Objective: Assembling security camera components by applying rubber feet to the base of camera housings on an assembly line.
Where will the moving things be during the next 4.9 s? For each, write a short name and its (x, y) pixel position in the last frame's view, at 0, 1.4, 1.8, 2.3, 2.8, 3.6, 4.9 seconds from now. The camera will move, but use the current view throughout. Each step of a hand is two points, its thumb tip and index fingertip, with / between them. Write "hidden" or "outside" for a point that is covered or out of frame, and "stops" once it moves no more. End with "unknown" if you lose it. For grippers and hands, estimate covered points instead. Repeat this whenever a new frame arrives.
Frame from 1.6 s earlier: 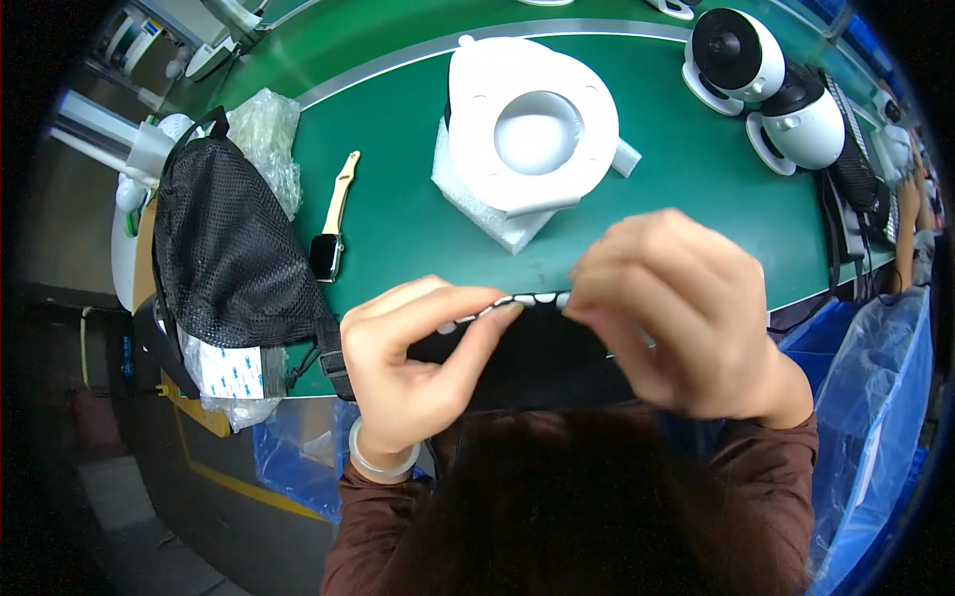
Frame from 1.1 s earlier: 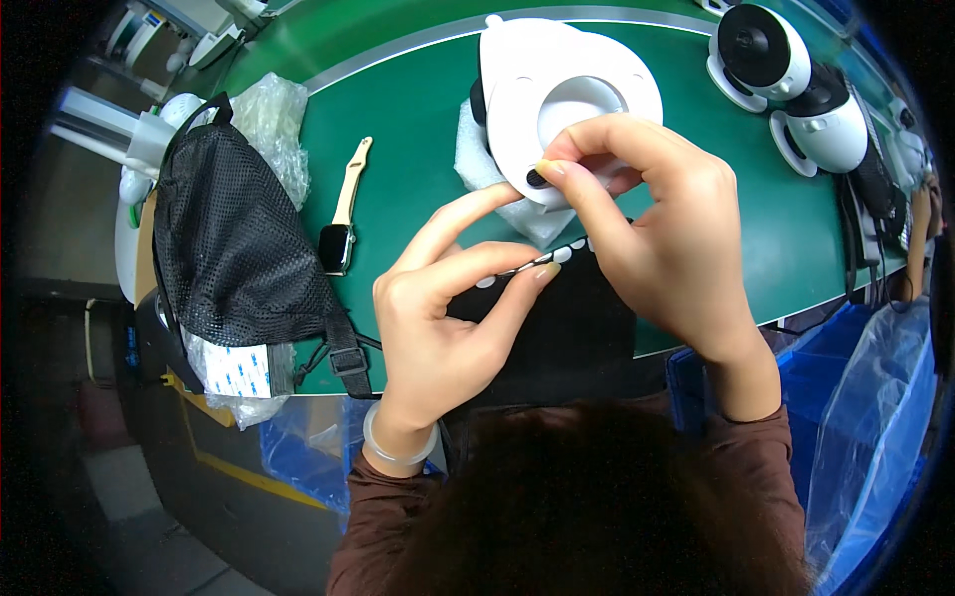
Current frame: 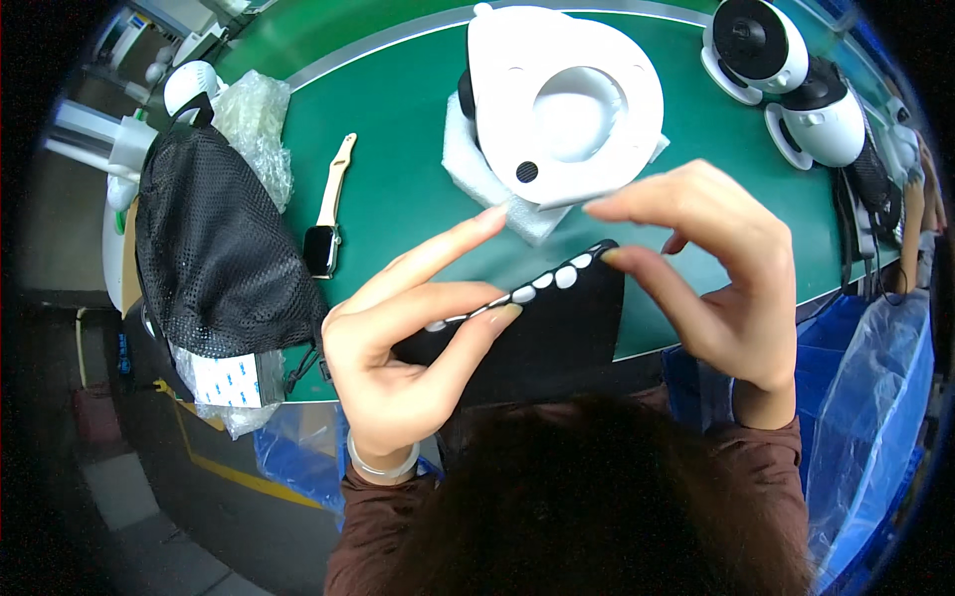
black sheet of rubber feet: (537, 335) (558, 315) (561, 350) (584, 376) (587, 378) (579, 369) (577, 312)
left hand: (496, 310)/(489, 292) (515, 285)/(511, 266) (512, 347)/(475, 290) (547, 347)/(534, 324) (541, 345)/(547, 331) (522, 325)/(533, 310) (497, 288)/(503, 270)
right hand: (634, 246)/(618, 208) (650, 154)/(667, 114) (618, 321)/(628, 281) (622, 329)/(628, 316) (583, 350)/(581, 316) (592, 313)/(593, 312) (646, 88)/(652, 90)

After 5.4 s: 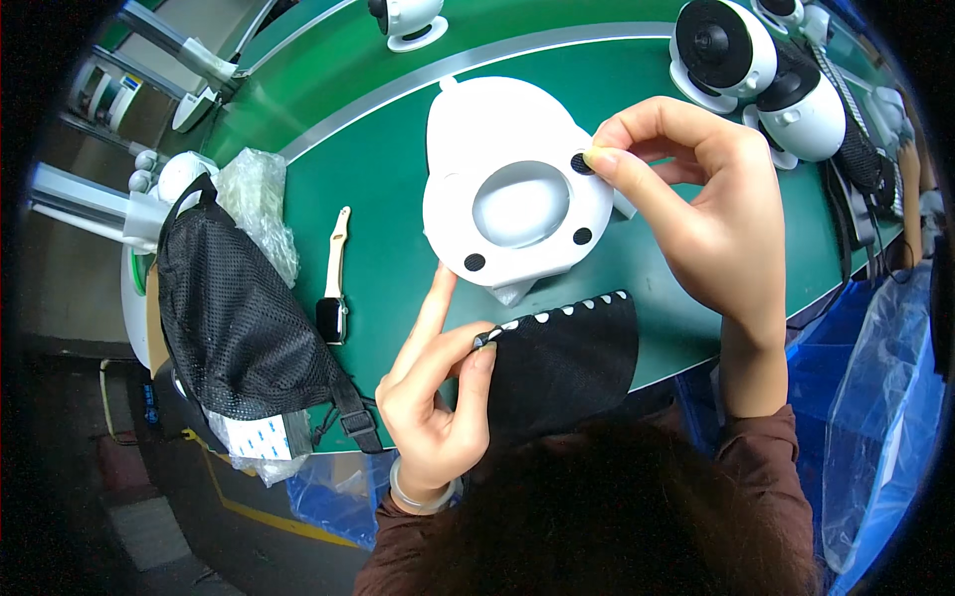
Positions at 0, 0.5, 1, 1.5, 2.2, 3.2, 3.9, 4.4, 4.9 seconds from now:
black sheet of rubber feet: (555, 365) (558, 365) (551, 370) (527, 392) (539, 410) (539, 376) (561, 375) (562, 380) (549, 377)
white camera housing: (515, 182) (516, 184) (517, 189) (509, 188) (509, 188) (453, 215) (582, 4) outside outside
left hand: (480, 348)/(481, 334) (481, 349)/(483, 334) (473, 353)/(477, 341) (454, 384)/(459, 362) (488, 377)/(481, 367) (493, 347)/(491, 327) (498, 366)/(502, 346) (503, 393)/(508, 379) (503, 398)/(508, 385)
right hand: (598, 156)/(605, 153) (600, 154)/(608, 152) (592, 157)/(587, 129) (568, 360)/(552, 299) (549, 366)/(548, 359) (499, 165)/(510, 150) outside (556, 6)/(526, 10) (470, 79)/(469, 75)

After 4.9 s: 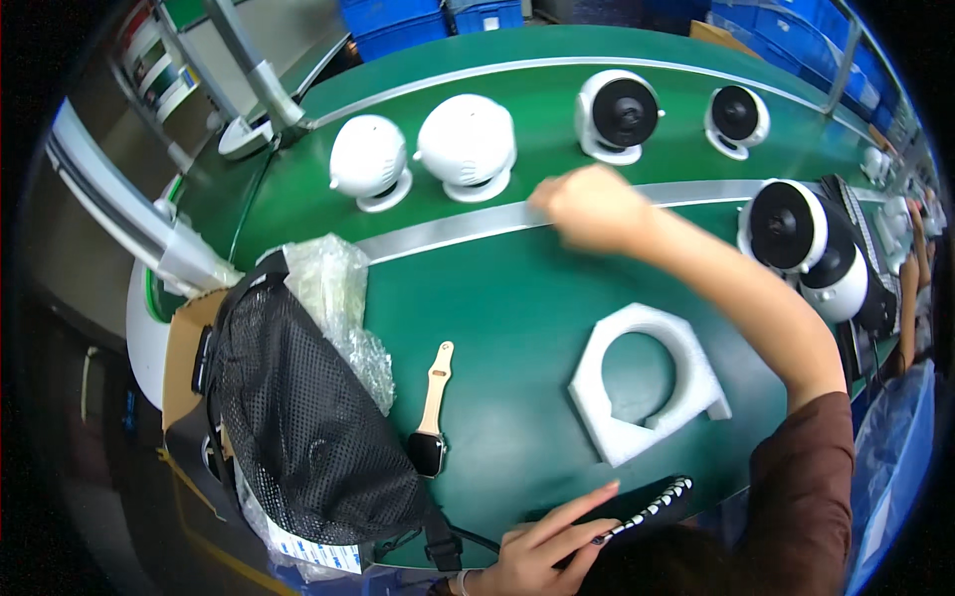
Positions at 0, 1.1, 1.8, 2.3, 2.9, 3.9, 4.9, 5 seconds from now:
black sheet of rubber feet: (639, 517) (628, 523) (648, 546) (656, 538) (651, 520) (639, 520) (631, 534) (613, 515)
white camera housing: (369, 159) (693, 406) (688, 391) (688, 391) (678, 377) (664, 362) stops
left hand: (598, 532)/(607, 524) (579, 517)/(582, 505) (602, 521)/(601, 507) (610, 516)/(619, 507) (618, 497)/(631, 483) (601, 511)/(612, 497) (601, 506)/(605, 496) (590, 497)/(594, 485)
right hand: (566, 220)/(565, 214) (679, 377)/(694, 345) (653, 524)/(666, 513) (673, 512)/(675, 511) (674, 419)/(681, 416) (684, 432)/(684, 420) (669, 505)/(669, 507) (689, 496)/(693, 496)

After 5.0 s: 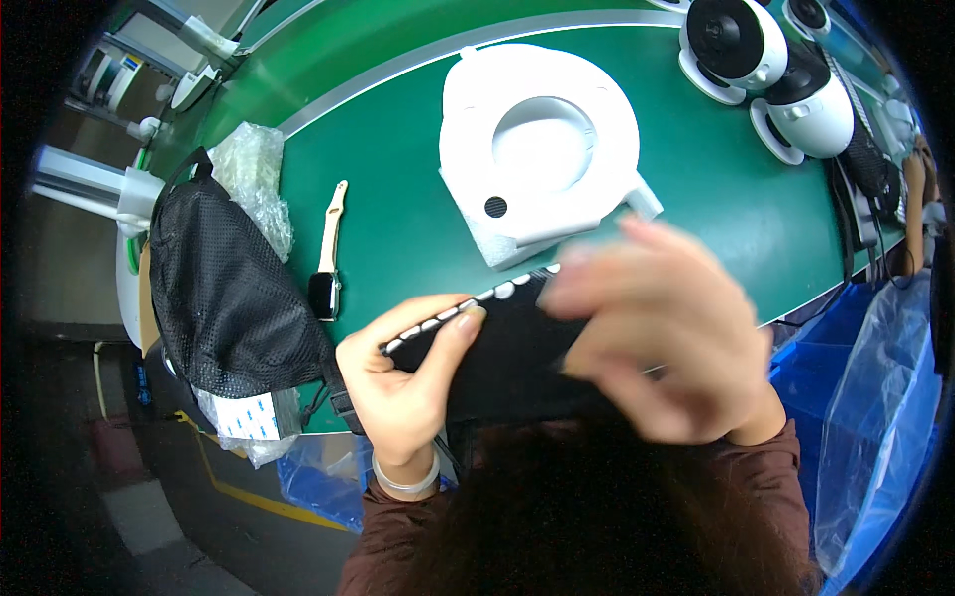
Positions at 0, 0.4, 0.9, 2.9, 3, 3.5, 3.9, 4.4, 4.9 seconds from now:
black sheet of rubber feet: (515, 350) (573, 358) (573, 362) (537, 348) (530, 351) (524, 369) (518, 360) (481, 359) (503, 360)
black round rubber foot: hidden (626, 182) (617, 180) (604, 194) stops
left hand: (481, 323)/(480, 304) (530, 337)/(538, 314) (531, 341)/(542, 320) (485, 330)/(485, 306) (477, 335)/(477, 313) (470, 352)/(471, 327) (449, 331)/(440, 308) (424, 350)/(417, 325) (445, 346)/(439, 324)
right hand: (609, 320)/(608, 316) (639, 180)/(644, 174) (633, 175)/(643, 173) (623, 92)/(614, 57) (666, 117)/(646, 57) (615, 314)/(615, 292) (593, 303)/(597, 297) (584, 286)/(572, 265) (505, 133)/(490, 83)

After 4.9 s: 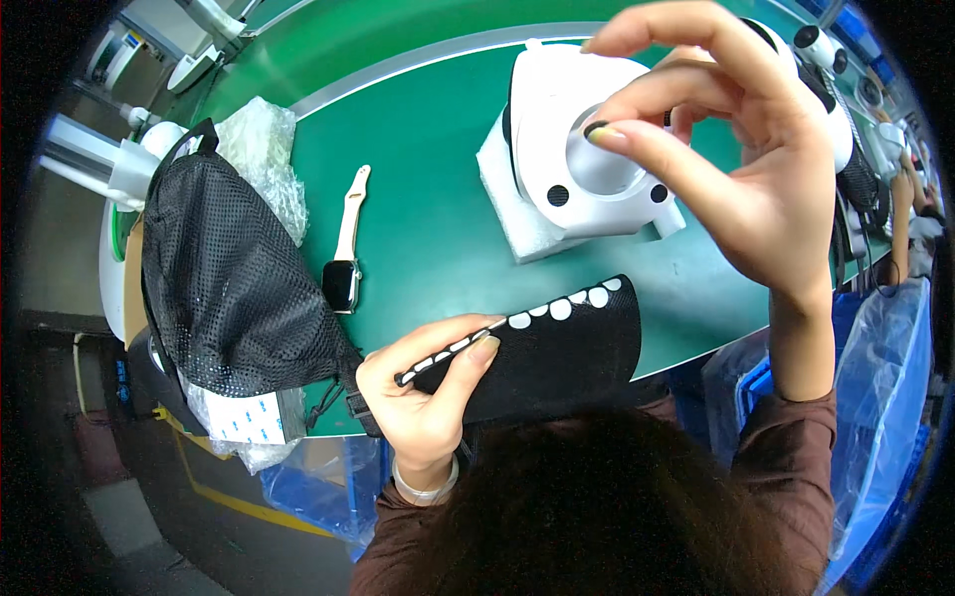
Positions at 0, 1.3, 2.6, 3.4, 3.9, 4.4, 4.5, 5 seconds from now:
black sheet of rubber feet: (549, 355) (549, 352) (547, 357) (550, 354) (546, 361) (556, 362) (552, 369) (537, 396)
white camera housing: (585, 139) (578, 130) (610, 130) (611, 49) outside outside stops
white camera housing: hidden (197, 69) (197, 69) (197, 69) (197, 69) (197, 69) (197, 69) (247, 60)
black round rubber foot: (558, 195) (558, 195) (558, 195) (538, 39) hidden hidden hidden hidden
black round rubber foot: (658, 194) (658, 194) (658, 194) (662, 124) hidden hidden hidden hidden
black round rubber foot: (667, 116) (667, 116) hidden (690, 70) hidden hidden hidden hidden
black round rubber foot: (595, 130) (545, 115) (543, 120) outside hidden hidden hidden hidden
left hand: (485, 341)/(484, 318) (489, 345)/(487, 324) (485, 339)/(482, 320) (490, 341)/(486, 322) (498, 360)/(493, 339) (513, 376)/(514, 352) (526, 381)/(523, 347) (531, 406)/(534, 368)
right hand: (605, 127)/(601, 79) (568, 95)/(577, 85) (561, 91)/(554, 53) (610, 27)/(582, 20) outside (511, 20)/(495, 15) (395, 64)/(360, 62) (276, 112)/(270, 101)

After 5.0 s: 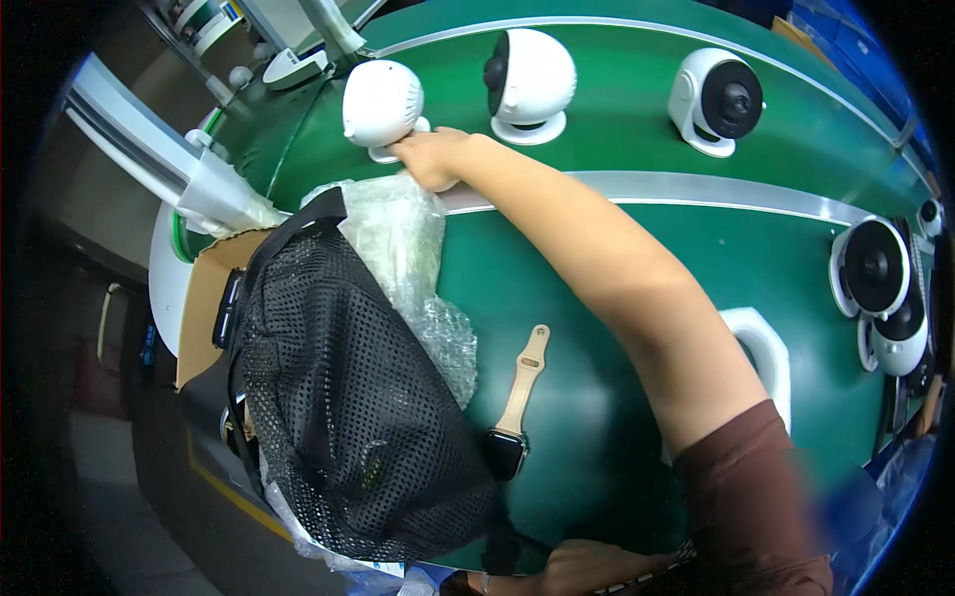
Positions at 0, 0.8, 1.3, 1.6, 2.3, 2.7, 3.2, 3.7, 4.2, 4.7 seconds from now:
black sheet of rubber feet: (657, 574) (673, 555) (692, 565) (713, 568) (732, 571) (733, 575) (731, 581) (727, 578) (723, 540) (724, 538)
white camera housing: (384, 106) (812, 483) (803, 462) (803, 462) (803, 462) (803, 462) (803, 462) (803, 462) (803, 462) (791, 450)
black round rubber foot: hidden hidden hidden hidden hidden hidden hidden hidden (786, 511) (752, 488)
left hand: (645, 576)/(665, 560) (639, 548)/(648, 540) (657, 560)/(660, 551) (676, 551)/(670, 552) (696, 556)/(719, 548) (698, 556)/(715, 547) (697, 558)/(709, 552) (690, 554)/(707, 553) (706, 510)/(708, 497) (718, 500)/(725, 491)
right hand: (401, 175)/(393, 155) (794, 435)/(816, 394) (737, 573)/(775, 533) (764, 540)/(775, 530) (747, 558)/(760, 550) (741, 557)/(756, 558) (732, 569)/(749, 559) (739, 555)/(748, 553) (795, 495)/(806, 481) (764, 472)/(773, 461)

